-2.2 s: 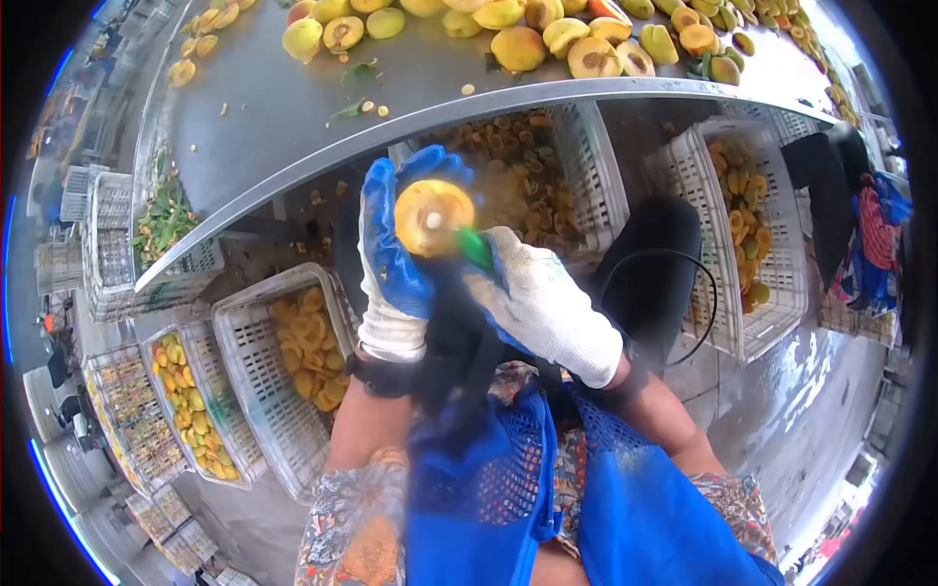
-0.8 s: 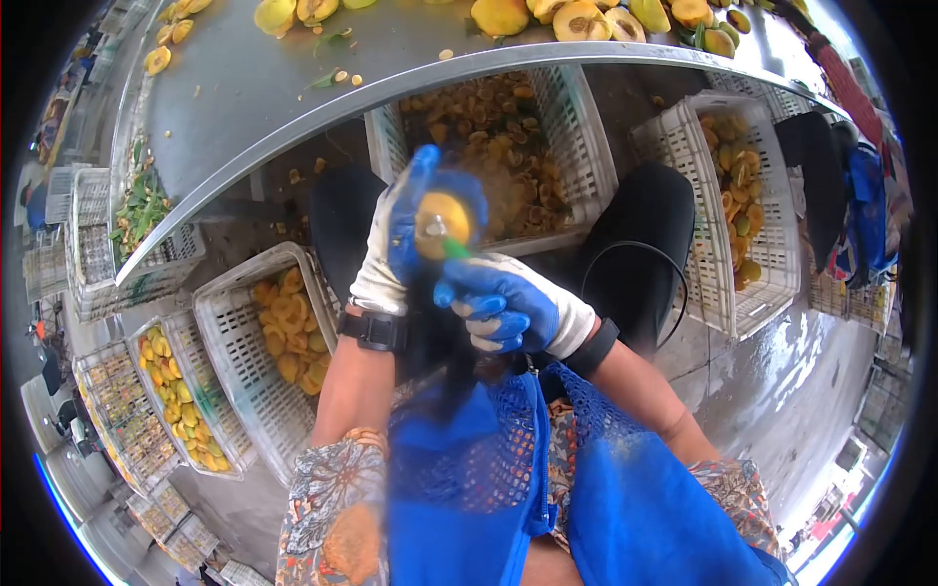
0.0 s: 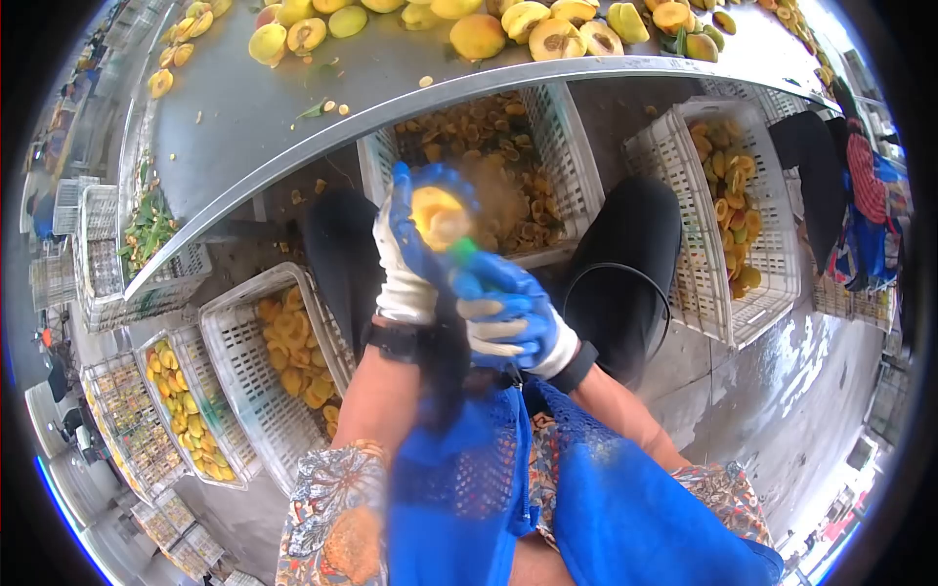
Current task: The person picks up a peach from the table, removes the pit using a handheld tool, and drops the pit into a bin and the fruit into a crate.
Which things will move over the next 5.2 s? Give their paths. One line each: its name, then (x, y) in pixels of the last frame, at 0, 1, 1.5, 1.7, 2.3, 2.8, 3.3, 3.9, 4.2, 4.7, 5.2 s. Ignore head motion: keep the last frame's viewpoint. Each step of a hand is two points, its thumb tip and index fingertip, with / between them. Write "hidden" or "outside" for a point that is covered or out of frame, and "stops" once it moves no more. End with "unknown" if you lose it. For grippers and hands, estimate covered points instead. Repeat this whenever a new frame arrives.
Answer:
green-handled pitting tool: (463, 252) (508, 240) (530, 192) (519, 187) (549, 190) (566, 105) (473, 203) (460, 258) (465, 268) (453, 280) (489, 239)
yellow peach half: (267, 44) (256, 33) (323, 63) (432, 72) (471, 56) (486, 113) (414, 194) (441, 230) (448, 236) (449, 254) (430, 231)
peach pit with yellow flesh: hidden hidden hidden hidden hidden hidden hidden (435, 235) (445, 228) (463, 215) (483, 202)
left hand: (394, 173)/(430, 171) (246, 56)/(215, 45) (251, 58)/(258, 55) (296, 76)/(296, 68) (485, 58)/(456, 32) (494, 102)/(482, 65) (349, 161)/(412, 135) (405, 180)/(448, 188) (429, 165)/(477, 197) (450, 188)/(473, 229) (390, 189)/(425, 183)
right hand: (482, 258)/(467, 286) (504, 253)/(519, 237) (518, 214)/(526, 207) (508, 209)/(512, 202) (538, 202)/(536, 211) (557, 112)/(530, 122) (450, 226)/(469, 212) (452, 288)/(473, 273) (459, 278)/(456, 314) (469, 289)/(454, 326) (483, 255)/(466, 283)

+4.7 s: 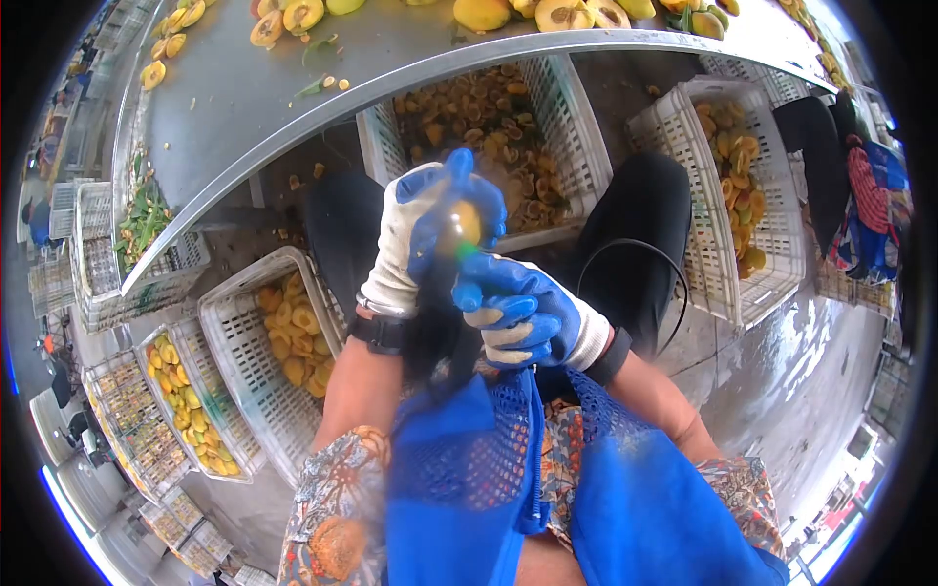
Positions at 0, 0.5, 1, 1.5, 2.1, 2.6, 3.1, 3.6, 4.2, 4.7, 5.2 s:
green-handled pitting tool: (466, 252) (504, 208) (518, 213) (531, 216) (556, 171) (455, 203) (446, 238) (451, 248) (455, 266) (463, 257) (479, 234)
yellow peach half: (459, 227) (439, 204) (257, 336) hidden hidden hidden hidden hidden hidden hidden hidden
yellow-orange peach half: (481, 12) (481, 12) (481, 12) (492, 8) (399, 76) (417, 173) (428, 206) (435, 221) (442, 239) (448, 236) (466, 207)
peach pit with yellow flesh: (476, 184) (497, 170) (508, 193) hidden hidden hidden hidden hidden hidden hidden hidden
peach pit with yellow flesh: hidden hidden hidden hidden (413, 60) (414, 172) (420, 209) (431, 222) hidden hidden hidden
left hand: (461, 157)/(485, 200) (396, 160)/(432, 155) (232, 303)/(246, 310) (518, 15)/outside (339, 41)/(403, 24) (348, 134)/(412, 106) (390, 161)/(431, 163) (412, 175)/(443, 184) (432, 182)/(456, 206) (442, 170)/(465, 203) (437, 154)/(467, 169)
right hand: (482, 262)/(469, 301) (498, 225)/(480, 255) (522, 237)/(529, 208) (535, 233)/(546, 214) (544, 185)/(551, 185) (451, 242)/(477, 214) (442, 268)/(461, 257) (442, 274)/(450, 289) (454, 282)/(454, 314) (482, 265)/(470, 298) (495, 238)/(489, 261)

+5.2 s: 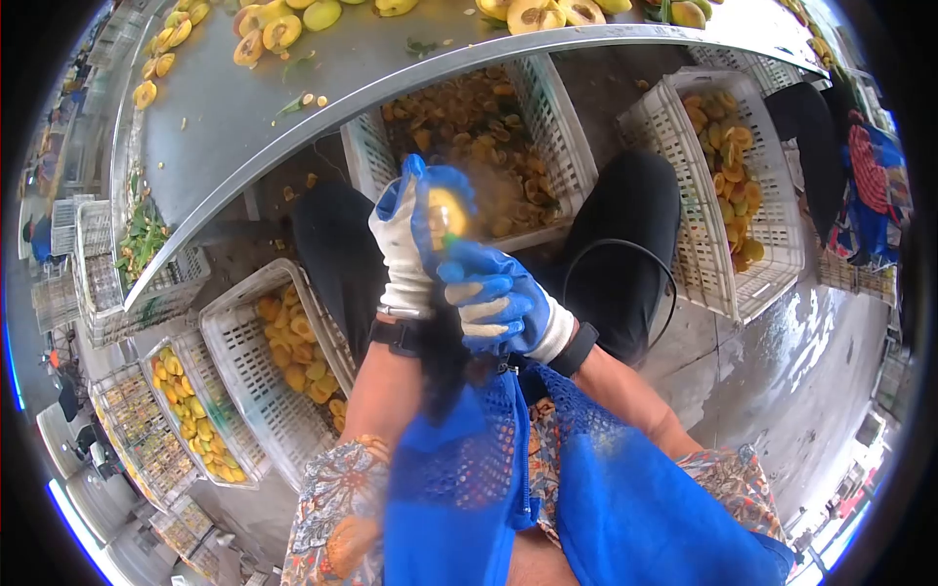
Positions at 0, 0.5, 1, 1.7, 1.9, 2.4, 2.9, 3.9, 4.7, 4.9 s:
green-handled pitting tool: (451, 243) (490, 200) (515, 231) (548, 202) (538, 183) (448, 221) (451, 260) (445, 260) (468, 234) (472, 232)
yellow-orange peach half: (444, 215) (418, 202) (269, 333) hidden hidden hidden hidden hidden hidden hidden
yellow peach half: (497, 6) (497, 6) (497, 6) outside (378, 39) (417, 189) (434, 225) (439, 236) (464, 208) (468, 203)
peach pit with yellow flesh: hidden hidden hidden hidden hidden (413, 193) (426, 232) hidden hidden hidden
left hand: (410, 167)/(442, 178) (379, 160)/(410, 159) (217, 267)/(207, 264) outside (348, 4)/outside (345, 141)/(405, 116) (385, 154)/(438, 167) (425, 165)/(462, 196) (446, 157)/(470, 171) (435, 153)/(478, 162)
right hand: (470, 246)/(460, 270) (482, 216)/(474, 239) (518, 251)/(528, 257) (543, 217)/(558, 223) (531, 196)/(538, 200) (440, 257)/(465, 229) (438, 287)/(454, 287) (464, 266)/(453, 301) (485, 240)/(483, 262) (487, 236)/(485, 258)

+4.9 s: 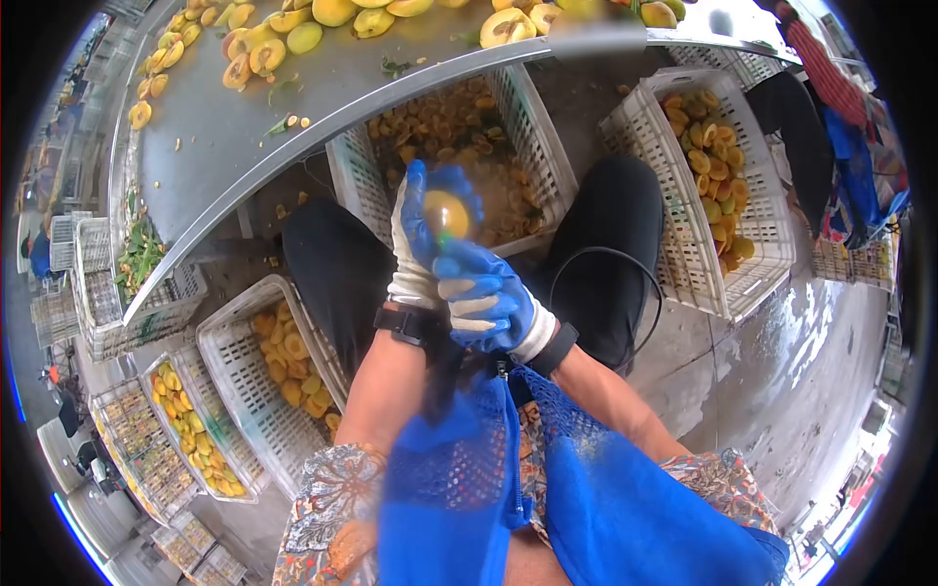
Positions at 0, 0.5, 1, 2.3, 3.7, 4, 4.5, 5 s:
green-handled pitting tool: (444, 242) (458, 217) (485, 239) (441, 189) (424, 257) (428, 283) (428, 274) (423, 262)
yellow peach half: (446, 215) (282, 259) hidden hidden hidden hidden hidden hidden
yellow peach half: (507, 29) (507, 29) (507, 29) (421, 175) (415, 227) (421, 251) (419, 242) (415, 235)
left hand: (410, 168)/(452, 175) (232, 219)/(271, 202) (300, 118)/(277, 92) (364, 144)/(422, 129) (380, 174)/(421, 179) (397, 193)/(435, 219) (377, 192)/(427, 210) (364, 188)/(418, 203)
right hand: (461, 246)/(456, 266) (451, 234)/(463, 237) (487, 253)/(498, 239) (421, 215)/(437, 178) (418, 269)/(417, 304) (417, 299)/(429, 326) (419, 287)/(426, 314) (421, 272)/(423, 301)

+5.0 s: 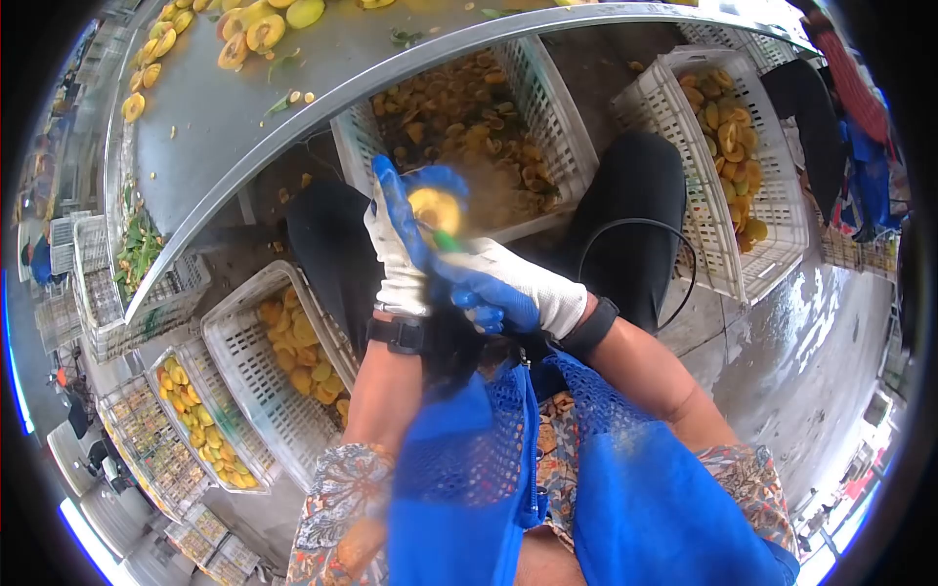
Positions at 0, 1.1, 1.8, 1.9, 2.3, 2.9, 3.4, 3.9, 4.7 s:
green-handled pitting tool: (446, 243) (455, 252) (489, 274) (519, 270) (488, 198) (540, 173) (614, 111) (468, 144) (451, 238)
yellow peach half: (432, 214) (454, 231) (472, 266) (430, 253) (262, 285) hidden hidden hidden hidden
yellow peach half: outside outside outside outside outside outside outside (442, 197) (432, 206)
peach pit with yellow flesh: (428, 218) hidden hidden (498, 252) hidden hidden hidden hidden hidden
peach pit with yellow flesh: hidden hidden hidden hidden hidden hidden outside (474, 61) (422, 212)
left hand: (377, 165)/(435, 180) (464, 173)/(481, 215) (490, 255)/(517, 214) (452, 213)/(477, 207) (228, 245)/(256, 228) outside outside (439, 171)/(439, 127) (381, 153)/(439, 162)
right hand: (444, 254)/(446, 285) (467, 261)/(464, 301) (503, 285)/(509, 331) (524, 278)/(529, 323) (489, 220)/(512, 217) (534, 185)/(545, 204) (595, 111)/(575, 131) (457, 168)/(470, 156) (443, 274)/(466, 254)

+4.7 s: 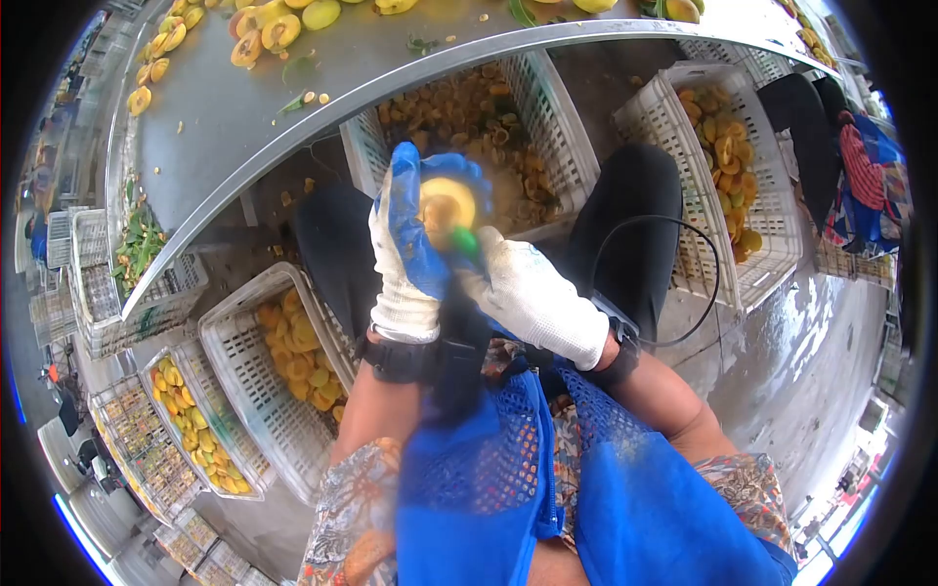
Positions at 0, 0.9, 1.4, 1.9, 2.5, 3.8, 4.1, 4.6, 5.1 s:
green-handled pitting tool: (465, 242) (459, 264) (464, 243) (482, 237) (508, 215) (533, 193) (626, 139) (523, 131) (493, 165)
yellow peach half: (446, 209) (452, 240) (460, 217) (478, 211) (438, 199) hidden hidden hidden hidden
yellow peach half: hidden hidden hidden hidden hidden (546, 3) (511, 6) (465, 170) (466, 193)
peach pit with yellow flesh: (440, 214) hidden hidden hidden (505, 186) hidden hidden hidden hidden
left hand: (403, 154)/(457, 166) (439, 170)/(473, 211) (429, 163)/(467, 179) (455, 159)/(480, 174) (400, 162)/(437, 159) (562, 4)/outside outside (480, 139)/(468, 108) (448, 167)/(477, 154)
right hand: (456, 276)/(478, 257) (468, 271)/(460, 315) (482, 249)/(475, 279) (485, 251)/(481, 287) (514, 224)/(499, 265) (536, 205)/(538, 212) (613, 140)/(590, 148) (509, 152)/(492, 135) (497, 197)/(514, 177)

